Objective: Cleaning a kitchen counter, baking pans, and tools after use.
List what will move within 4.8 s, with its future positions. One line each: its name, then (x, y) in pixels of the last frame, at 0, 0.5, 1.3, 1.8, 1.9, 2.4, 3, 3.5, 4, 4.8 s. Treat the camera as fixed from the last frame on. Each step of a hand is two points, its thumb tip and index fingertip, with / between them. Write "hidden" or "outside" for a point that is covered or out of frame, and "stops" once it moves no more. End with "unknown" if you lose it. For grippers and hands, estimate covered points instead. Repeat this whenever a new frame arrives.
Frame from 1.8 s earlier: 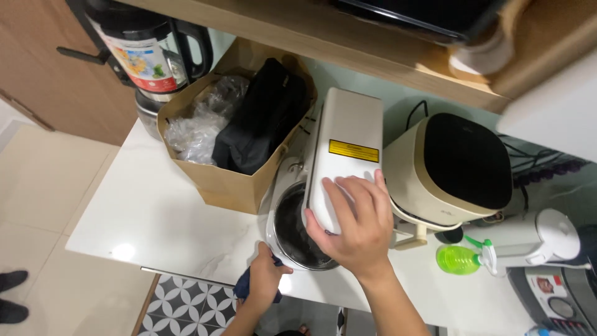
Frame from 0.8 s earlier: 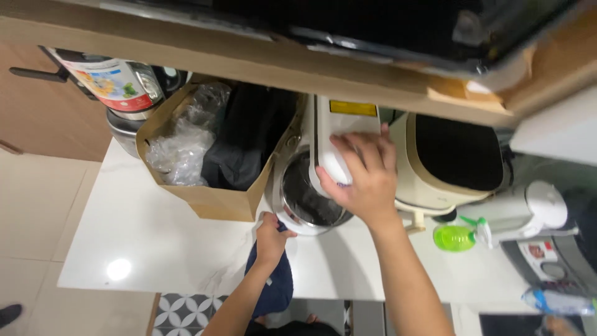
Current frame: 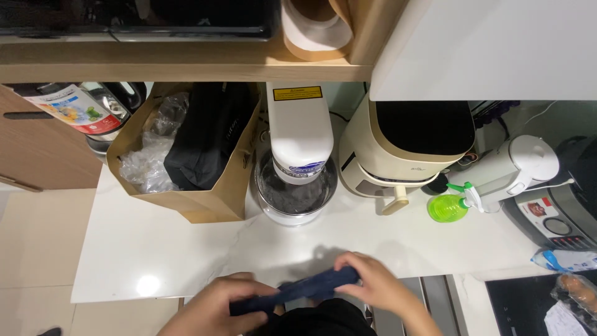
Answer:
navy blue towel: (297, 290) (304, 266) (296, 253) (295, 252) (294, 252) (299, 245) (287, 234) (292, 230) (298, 232) (307, 230)
left hand: (263, 326)/(278, 303) (253, 235)/(251, 226) (280, 247)/(256, 227) (304, 262)/(293, 233) (311, 257)/(300, 227) (311, 222)/(295, 193) (344, 239)/(323, 208) (295, 245)/(294, 244) (255, 203)/(249, 190) (262, 214)/(244, 196)
right hand: (337, 295)/(340, 271) (350, 239)/(355, 224) (278, 166)/(286, 126) (270, 128)/(273, 90) (269, 122)/(271, 83) (269, 122)/(272, 82) (268, 118)/(272, 80) (267, 118)/(272, 82) (273, 120)/(276, 80) (276, 148)/(280, 111)

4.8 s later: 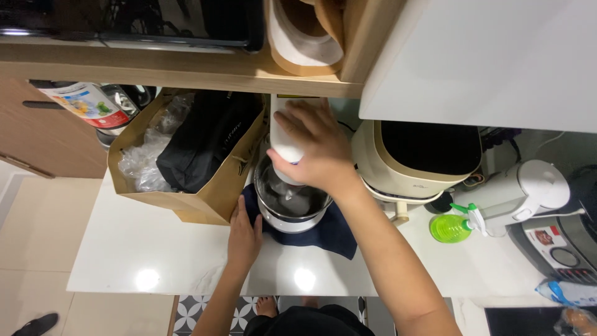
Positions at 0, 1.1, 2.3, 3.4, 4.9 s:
left hand: (259, 218)/(242, 199) (246, 272)/(226, 268) (246, 283)/(218, 273) (255, 265)/(238, 256) (265, 259)/(262, 239)
right hand: (273, 154)/(278, 118) (342, 159)/(340, 156) (329, 143)/(328, 141) (356, 178)/(358, 168) (326, 251)/(334, 222)

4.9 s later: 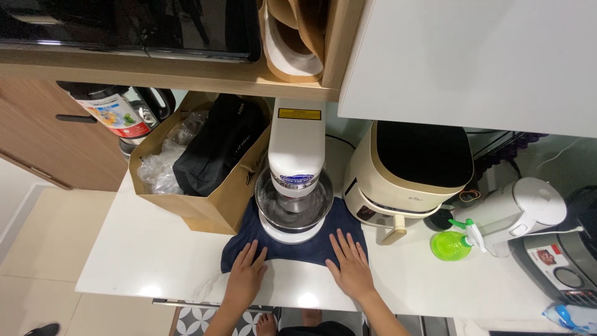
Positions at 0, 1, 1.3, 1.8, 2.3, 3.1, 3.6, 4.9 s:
glass oven door: (213, 305) hidden hidden hidden hidden (217, 304) outside outside
black baking tray with brown liner: hidden hidden hidden hidden hidden hidden (231, 287) (226, 270)
left hand: (266, 267)/(264, 248) (261, 274)/(260, 253) (261, 273)/(261, 252) (262, 272)/(263, 253) (263, 273)/(263, 253) (237, 315)/(227, 304) outside outside
right hand: (326, 262)/(333, 234) (326, 265)/(335, 237) (334, 267)/(343, 241) (335, 270)/(342, 248) (337, 275)/(344, 251) (345, 280)/(348, 272) unknown

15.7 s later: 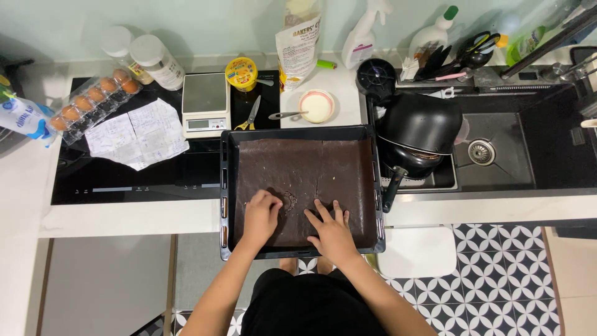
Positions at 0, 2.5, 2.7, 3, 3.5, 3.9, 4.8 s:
left hand: (280, 206)/(279, 204) outside outside outside outside outside outside
right hand: (309, 239)/(305, 210) (90, 309)/(88, 309) outside outside outside outside outside

